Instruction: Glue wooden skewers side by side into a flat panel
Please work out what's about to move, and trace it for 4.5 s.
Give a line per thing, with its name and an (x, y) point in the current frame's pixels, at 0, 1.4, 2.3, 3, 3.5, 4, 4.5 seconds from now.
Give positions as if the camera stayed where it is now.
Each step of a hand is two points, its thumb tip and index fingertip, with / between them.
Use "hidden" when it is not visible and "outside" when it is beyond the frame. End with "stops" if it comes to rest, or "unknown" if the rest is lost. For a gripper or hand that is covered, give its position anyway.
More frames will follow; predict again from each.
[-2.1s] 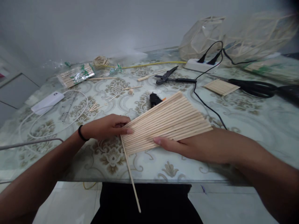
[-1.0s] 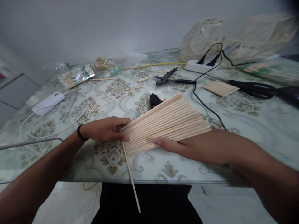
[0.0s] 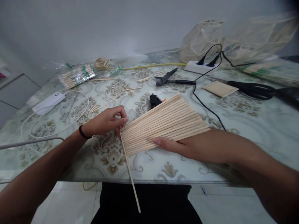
wooden skewer panel: (164, 126) (163, 125) (168, 109) (168, 110) (167, 111) (168, 108) (185, 88)
left hand: (128, 121)/(123, 122) (129, 121)/(124, 122) (124, 116)/(119, 116) (123, 112)/(120, 114) (124, 113)/(117, 116) (115, 99)/(111, 111) (120, 105)/(117, 108)
right hand: (152, 144)/(144, 128) (156, 142)/(150, 146) (157, 113)/(166, 138) (158, 114)/(166, 139) (156, 115)/(165, 139) (158, 112)/(165, 137) (174, 92)/(167, 112)

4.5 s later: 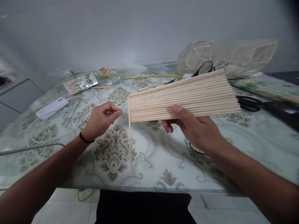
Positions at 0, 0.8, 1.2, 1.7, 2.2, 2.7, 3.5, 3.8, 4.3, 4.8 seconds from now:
wooden skewer panel: (181, 101) (168, 110) (161, 112) (156, 102) (135, 96) (122, 93) (130, 106) (135, 107) (139, 107) (138, 107)
black hot glue gun: hidden hidden hidden (172, 115) (158, 113) (160, 109) (154, 132) (152, 140) (149, 146) (151, 144)
left hand: (122, 113)/(119, 115) (117, 105)/(111, 117) (133, 133)/(132, 125) (130, 131)/(128, 119) (127, 122)/(125, 107) (125, 121)/(123, 106) (119, 113)/(123, 115) (124, 106)/(124, 117) (127, 108)/(125, 118) (126, 107)/(125, 119)
right hand: (172, 104)/(165, 121) (160, 113)/(165, 134) (153, 114)/(161, 134) (160, 121)/(156, 113) (159, 117)/(156, 111) (153, 117)/(159, 119) (143, 145)/(156, 139) (139, 150)/(156, 144) (139, 154)/(154, 149) (140, 152)/(156, 146)

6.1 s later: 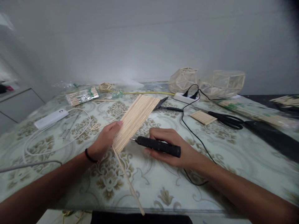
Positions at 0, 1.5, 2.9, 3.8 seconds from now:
wooden skewer panel: (134, 122) (133, 121) (133, 122) (99, 95)
black hot glue gun: (158, 146) (163, 136) (182, 118) (161, 127)
left hand: (123, 121)/(123, 131) (121, 121)/(124, 130) (123, 121)/(123, 130) (91, 96)/(91, 107)
right hand: (144, 151)/(161, 150) (157, 140)/(164, 141) (169, 121)/(179, 124) (161, 134)/(162, 127)

